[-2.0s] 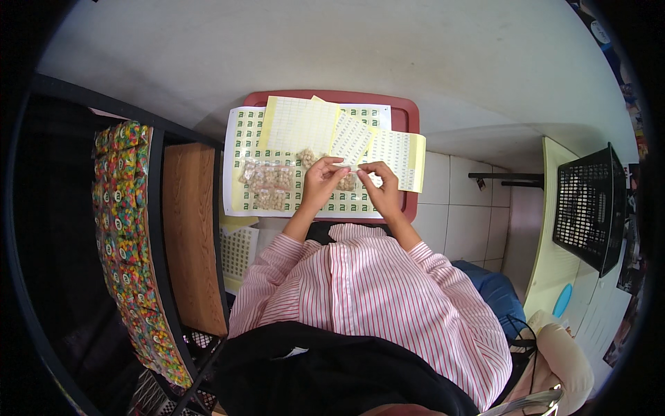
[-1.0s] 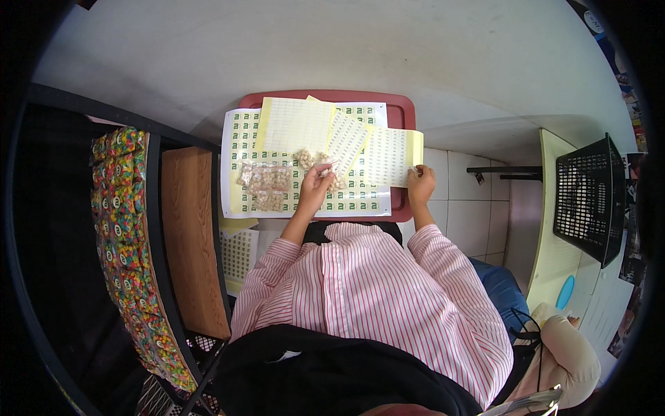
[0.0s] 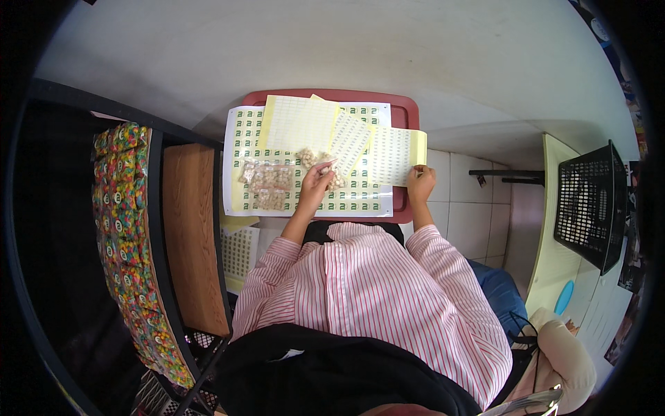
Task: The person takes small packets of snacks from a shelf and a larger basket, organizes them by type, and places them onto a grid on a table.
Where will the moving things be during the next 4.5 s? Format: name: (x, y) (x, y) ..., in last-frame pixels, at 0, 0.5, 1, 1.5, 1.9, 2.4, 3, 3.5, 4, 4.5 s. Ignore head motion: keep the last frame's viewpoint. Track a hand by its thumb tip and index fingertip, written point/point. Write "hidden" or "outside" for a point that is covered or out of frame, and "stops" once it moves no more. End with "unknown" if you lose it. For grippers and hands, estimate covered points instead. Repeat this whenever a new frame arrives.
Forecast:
small clear packet of beige snacks: (335, 177) (345, 177) (343, 184) (339, 190) (334, 208) (298, 184) stops
small clear packet of beige snacks: (324, 157) (324, 157) (324, 157) (324, 157) (324, 157) (324, 157) (329, 160) (335, 165) (345, 164) (352, 174)
left hand: (331, 173)/(331, 165) (341, 178)/(341, 166) (341, 185)/(341, 172) (339, 187)/(341, 179) (333, 196)/(337, 194) (306, 188)/(300, 180) (331, 170)/(340, 161) (335, 160)/(333, 152) (338, 167)/(341, 157) (350, 174)/(348, 162)
right hand: (416, 170)/(417, 168) (361, 170)/(358, 169) (348, 179)/(350, 177) (345, 184)/(350, 181) (342, 199)/(349, 194) (396, 178)/(401, 175) (418, 173)/(421, 169) (419, 171)/(421, 167) (420, 168)/(422, 168) (413, 168)/(413, 168)

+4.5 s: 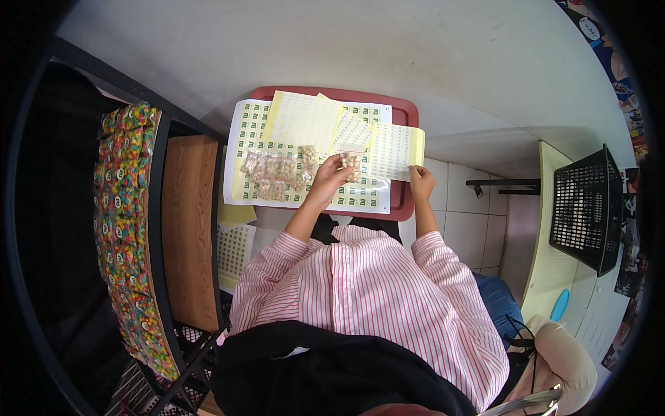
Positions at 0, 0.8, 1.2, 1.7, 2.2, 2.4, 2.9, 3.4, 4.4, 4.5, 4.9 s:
small clear packet of beige snacks: (352, 166) (357, 175) (360, 178) (352, 195) (311, 182) stops
small clear packet of beige snacks: (309, 157) (309, 157) (309, 157) (309, 157) (307, 153) (309, 154) (303, 157) (323, 160) (342, 168) (343, 171) (351, 169)
left hand: (350, 167)/(349, 156) (360, 177)/(356, 165) (359, 172)/(358, 167) (352, 185)/(350, 183) (313, 171)/(317, 159) (310, 163)/(318, 155) (307, 157)/(299, 149) (315, 148)/(325, 152) (339, 160)/(343, 160) (340, 161)/(343, 161) (352, 166)/(353, 158)
right hand: (411, 168)/(411, 169) (366, 167)/(367, 167) (366, 171)/(369, 171) (362, 187)/(371, 184) (424, 183)/(430, 181) (421, 175)/(425, 172) (415, 172)/(420, 170) (416, 171)/(419, 171) (397, 182)/(401, 181) (395, 183)/(397, 182) (386, 161)/(383, 162)

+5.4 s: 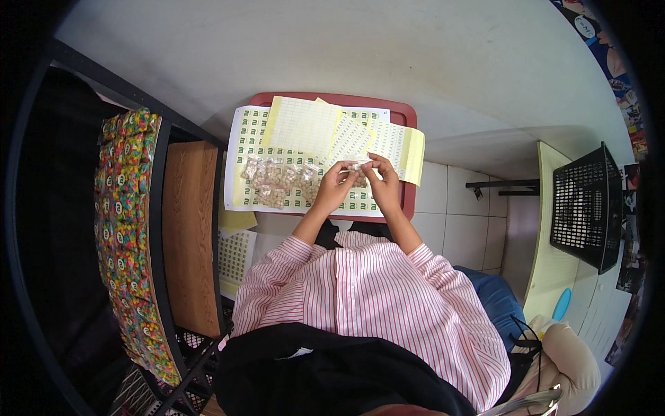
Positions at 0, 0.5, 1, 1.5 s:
small clear packet of beige snacks: (359, 175) (364, 185) (345, 206) (339, 254)
left hand: (357, 174)/(356, 165) (363, 180)/(364, 176) (347, 195)/(347, 192) (343, 251)/(338, 246)
right hand: (364, 167)/(365, 167) (369, 178)/(374, 175) (355, 194)/(360, 183) (358, 216)/(356, 213)

